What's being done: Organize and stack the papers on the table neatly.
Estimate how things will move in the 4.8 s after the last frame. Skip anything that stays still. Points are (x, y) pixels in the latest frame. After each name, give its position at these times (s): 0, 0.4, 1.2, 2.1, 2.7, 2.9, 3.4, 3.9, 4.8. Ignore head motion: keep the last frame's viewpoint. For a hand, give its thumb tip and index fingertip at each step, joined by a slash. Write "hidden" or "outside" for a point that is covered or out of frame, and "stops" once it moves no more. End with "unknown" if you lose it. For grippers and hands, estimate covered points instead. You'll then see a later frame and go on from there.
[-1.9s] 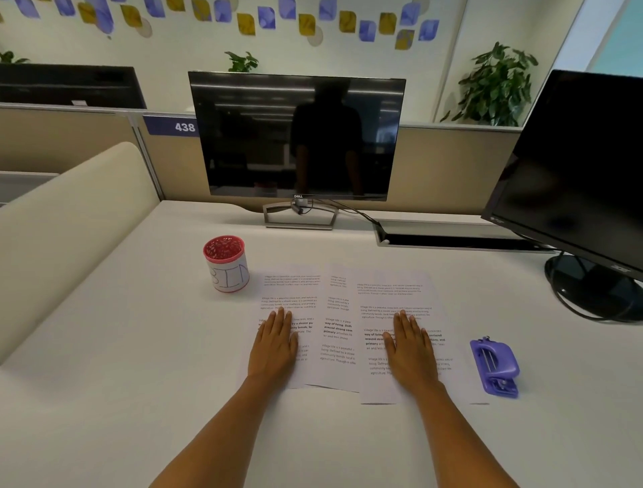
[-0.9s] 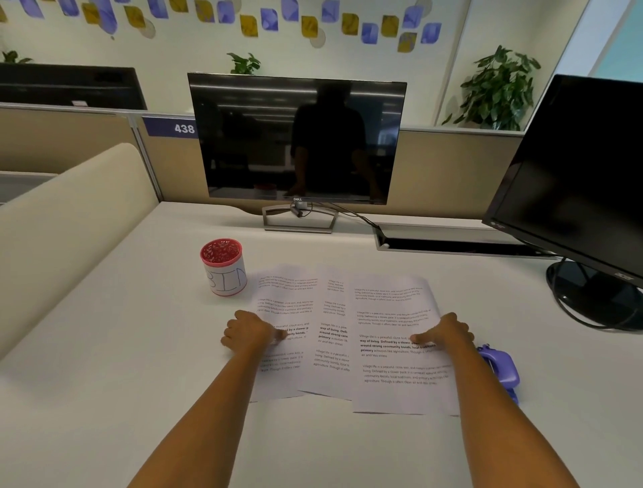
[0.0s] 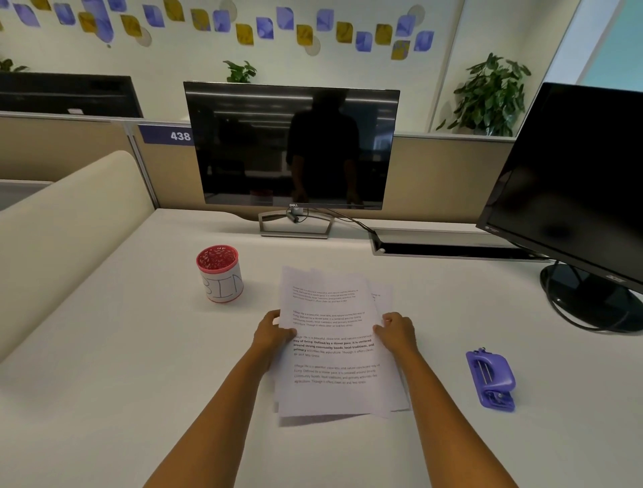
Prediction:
stack of printed white papers: (337, 340) (339, 338) (350, 261) (351, 269) (323, 243) (323, 244) (323, 258) (352, 289) (349, 276)
left hand: (296, 334)/(286, 317) (298, 334)/(296, 319) (319, 268)/(308, 246) (323, 269)/(322, 261) (300, 257)/(299, 248) (297, 258)/(298, 248) (301, 271)/(296, 261) (272, 280)/(271, 265) (290, 279)/(291, 273)
right hand: (375, 327)/(385, 319) (372, 316)/(371, 312) (376, 268)/(383, 256) (378, 274)/(377, 263) (390, 276)/(389, 270) (402, 271)/(405, 264) (370, 282)/(372, 274) (400, 290)/(399, 281) (398, 285)/(405, 277)

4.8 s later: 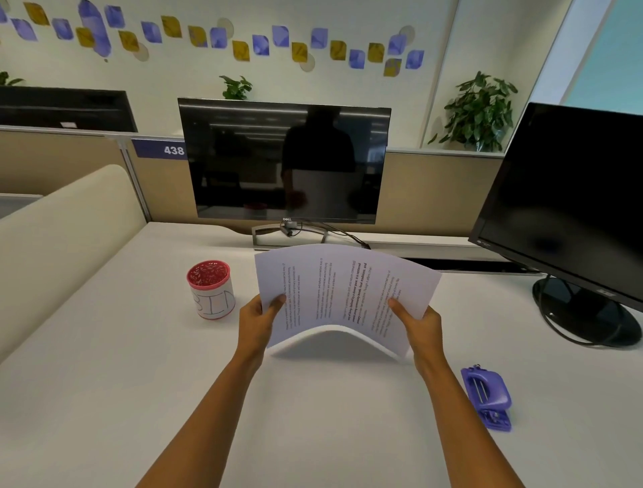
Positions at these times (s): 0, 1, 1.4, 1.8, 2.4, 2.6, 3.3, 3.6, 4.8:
stack of printed white papers: (342, 292) (339, 278) (351, 276) (353, 280) (344, 282) (345, 282) (322, 246) (327, 249) (344, 297)
left hand: (282, 296)/(283, 290) (290, 298)/(286, 292) (287, 300)/(283, 292) (299, 284)/(299, 273) (300, 276)/(305, 272) (301, 274)/(302, 269) (281, 269)/(282, 260) (291, 277)/(292, 267) (282, 291)/(280, 285)
right hand: (392, 301)/(398, 293) (384, 289)/(385, 280) (373, 286)/(382, 265) (381, 282)/(383, 268) (376, 283)/(380, 275) (377, 281)/(381, 270) (390, 287)/(399, 275) (373, 289)/(382, 274) (402, 299)/(407, 287)

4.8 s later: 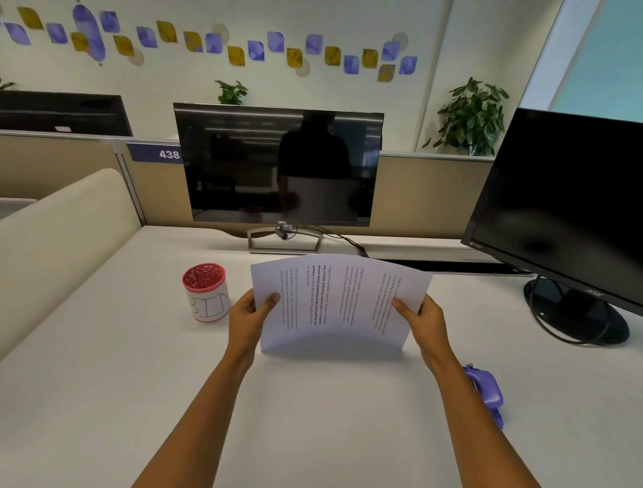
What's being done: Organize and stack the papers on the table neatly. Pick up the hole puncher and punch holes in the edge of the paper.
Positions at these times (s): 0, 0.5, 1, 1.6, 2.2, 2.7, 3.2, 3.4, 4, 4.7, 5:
stack of printed white papers: (339, 298) (339, 296) (340, 270) (346, 283) (340, 285) (335, 288) (338, 292) (340, 296) (342, 298) stops
purple hole puncher: (485, 394) (485, 394) (485, 394) (485, 394) (485, 394) (485, 394) (482, 401) (484, 403) (475, 383) (438, 340) (434, 336)
left hand: (277, 293)/(275, 287) (280, 287)/(281, 285) (298, 293)/(290, 289) (298, 286)/(300, 282) (294, 279)/(297, 278) (293, 277)/(296, 277) (297, 283)/(299, 282) (299, 285)/(301, 285) (300, 287)/(302, 287) stops
right hand: (396, 300)/(400, 288) (398, 293)/(407, 279) (368, 291)/(368, 280) (377, 289)/(374, 277) (379, 289)/(381, 279) (399, 289)/(397, 286) (466, 362)/(482, 358) (475, 375)/(493, 378) (472, 358)/(476, 366) (441, 309)/(426, 328) (450, 300)/(429, 324)

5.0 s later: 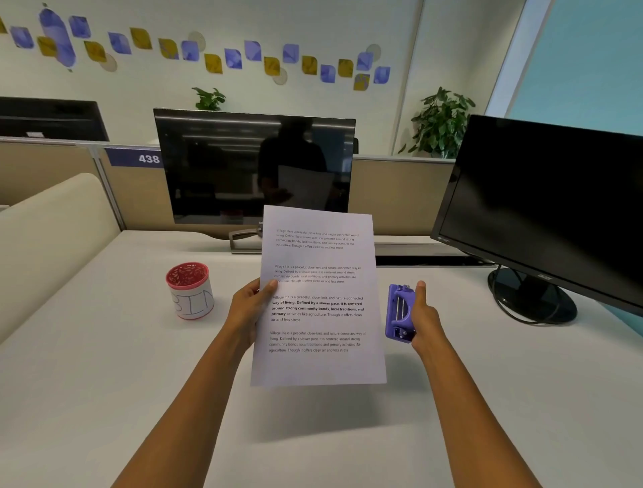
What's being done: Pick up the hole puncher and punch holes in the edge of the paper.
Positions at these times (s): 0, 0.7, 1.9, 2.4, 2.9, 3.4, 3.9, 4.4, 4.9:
purple hole puncher: (401, 313) (396, 307) (387, 301) (385, 299) (382, 297) (382, 299) (381, 298) (380, 298) (384, 294)
right hand: (418, 286)/(401, 309) (401, 295)/(395, 297) (391, 289)/(388, 288) (390, 286)/(386, 289) (387, 285)/(383, 285) (386, 286)/(380, 286) (384, 286)/(379, 284) (383, 285)/(378, 282) (387, 281)/(380, 277)

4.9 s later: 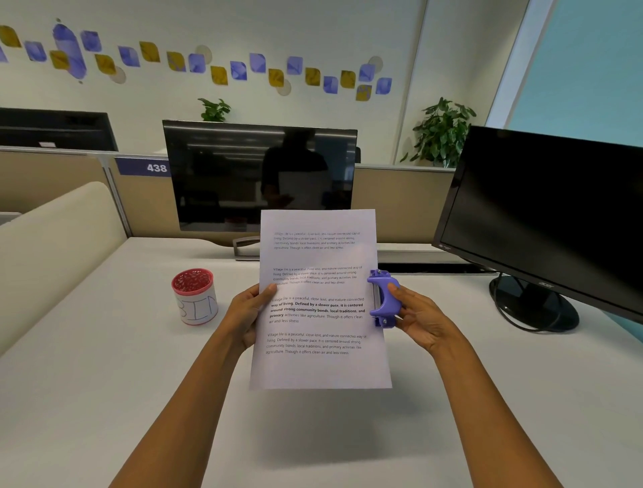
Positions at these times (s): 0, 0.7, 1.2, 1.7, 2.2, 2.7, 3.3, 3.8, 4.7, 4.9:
purple hole puncher: (385, 299) (384, 300) (381, 299) (382, 298) (389, 296) (394, 303) (406, 315) (424, 346) (427, 354) (426, 355)
right hand: (388, 287)/(381, 284) (388, 289)/(382, 285) (384, 289)/(380, 283) (385, 287)/(380, 284) (398, 287)/(390, 283) (404, 295)/(397, 290) (411, 305)/(408, 306) (423, 333)/(421, 337) (430, 337)/(430, 349) (432, 339)/(433, 352)

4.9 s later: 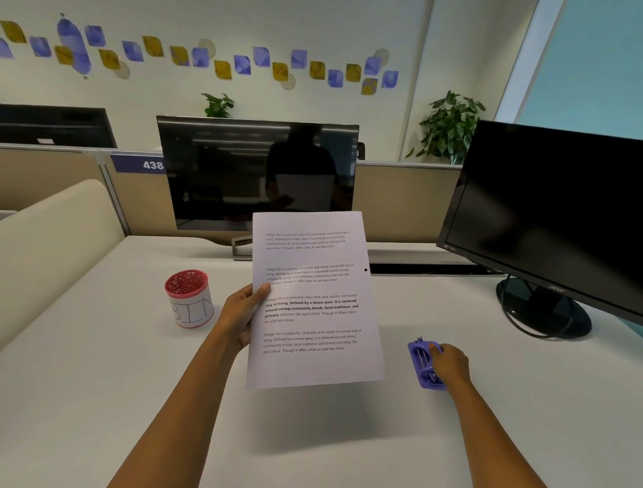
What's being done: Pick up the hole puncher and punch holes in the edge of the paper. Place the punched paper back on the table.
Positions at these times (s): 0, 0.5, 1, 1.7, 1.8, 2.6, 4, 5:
stack of printed white papers: (312, 295) (318, 294) (335, 300) (367, 286) (375, 286) (396, 268) (443, 316) (458, 326)
left hand: (271, 289)/(275, 287) (277, 286)/(279, 284) (316, 279)/(325, 278) (310, 275)/(311, 285) (320, 279)/(323, 286) (361, 249)/(360, 245) (403, 307)/(397, 303) (426, 320)/(413, 310)
right hand: (435, 346)/(436, 358) (399, 282)/(397, 279) (313, 269)/(328, 259) (399, 249)/(385, 243) (406, 249)/(395, 246) (368, 260)/(375, 252) (477, 304)/(482, 300) (500, 322)/(505, 313)

